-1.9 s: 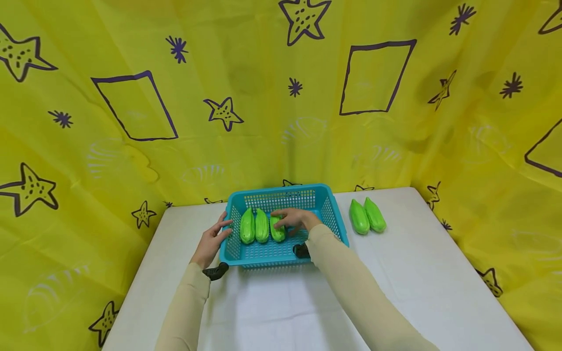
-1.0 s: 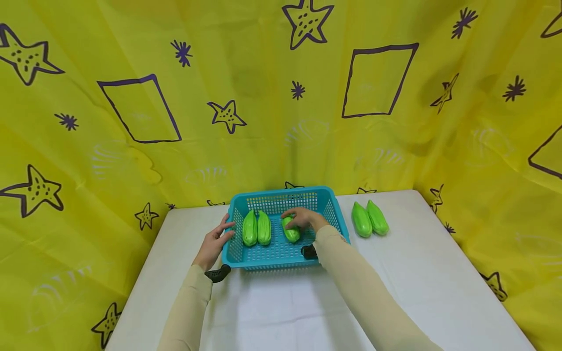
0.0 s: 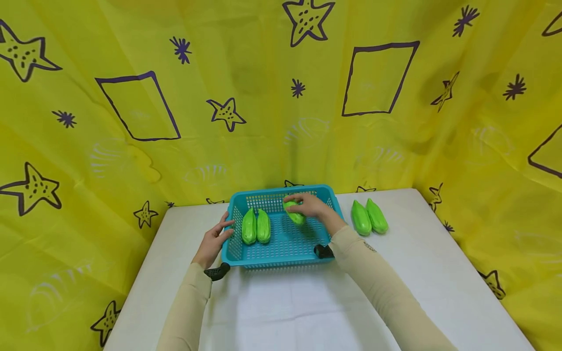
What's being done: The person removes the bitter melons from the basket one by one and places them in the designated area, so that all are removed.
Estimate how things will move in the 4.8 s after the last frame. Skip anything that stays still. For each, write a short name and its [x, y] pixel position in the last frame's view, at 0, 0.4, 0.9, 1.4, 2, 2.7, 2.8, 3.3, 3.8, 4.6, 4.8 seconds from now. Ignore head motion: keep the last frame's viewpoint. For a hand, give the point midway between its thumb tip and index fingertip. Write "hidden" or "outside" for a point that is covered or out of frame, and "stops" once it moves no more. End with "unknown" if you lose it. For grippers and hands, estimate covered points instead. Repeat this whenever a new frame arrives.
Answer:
green bitter melon: [294, 212] [305, 199] [315, 194] [321, 194] [351, 192] [390, 202] [393, 205] [390, 215] stops
right hand: [290, 205] [302, 195] [313, 190] [321, 186] [353, 183] [390, 192] [393, 195] [390, 206] stops

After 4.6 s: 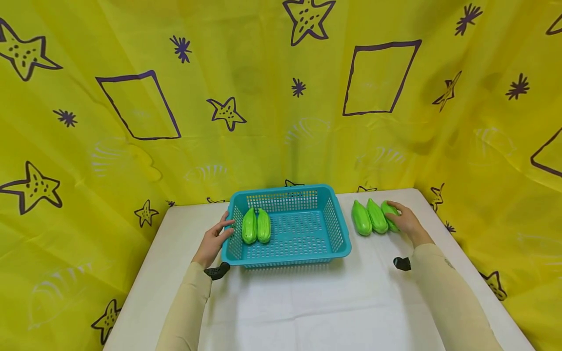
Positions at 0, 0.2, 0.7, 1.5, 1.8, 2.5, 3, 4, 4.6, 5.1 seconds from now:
right hand: [392, 207] [394, 205] [399, 193] [376, 182] [364, 183] [348, 181] [323, 174] [278, 197] [269, 208] [262, 216]

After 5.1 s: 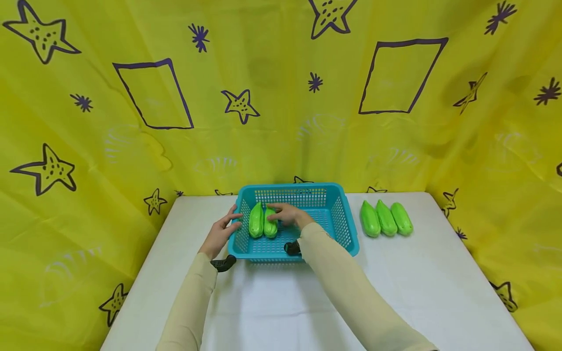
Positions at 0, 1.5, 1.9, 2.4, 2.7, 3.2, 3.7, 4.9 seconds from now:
green bitter melon: [270, 223] [281, 222] [284, 221] [291, 217] [292, 213] [302, 204] [329, 201] [384, 258]
right hand: [270, 212] [278, 215] [282, 213] [287, 211] [290, 205] [301, 195] [331, 191] [381, 248]

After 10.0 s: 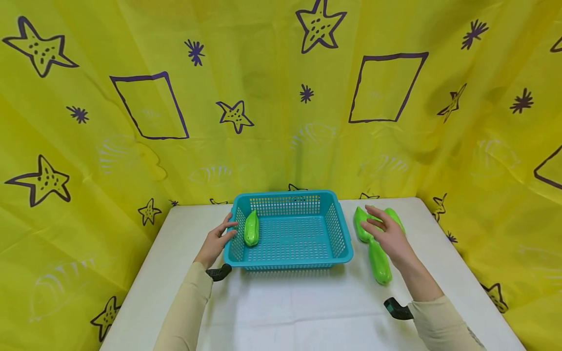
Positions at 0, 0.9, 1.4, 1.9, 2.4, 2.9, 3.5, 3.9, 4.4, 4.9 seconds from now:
right hand: [369, 214] [331, 205] [314, 197] [299, 193] [283, 197] [273, 201] [260, 209] [255, 217] [251, 224] [251, 227]

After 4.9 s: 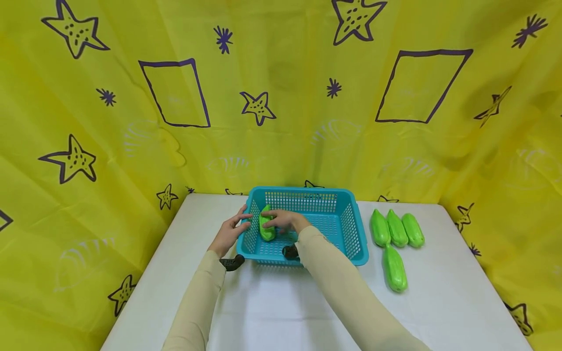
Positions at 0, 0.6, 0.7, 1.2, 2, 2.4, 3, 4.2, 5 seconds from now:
green bitter melon: [267, 224] [275, 230] [278, 231] [282, 231] [290, 226] [298, 222] [310, 212] [363, 239] [395, 250]
right hand: [265, 221] [273, 225] [274, 229] [279, 227] [285, 222] [292, 217] [309, 203] [369, 228] [401, 238]

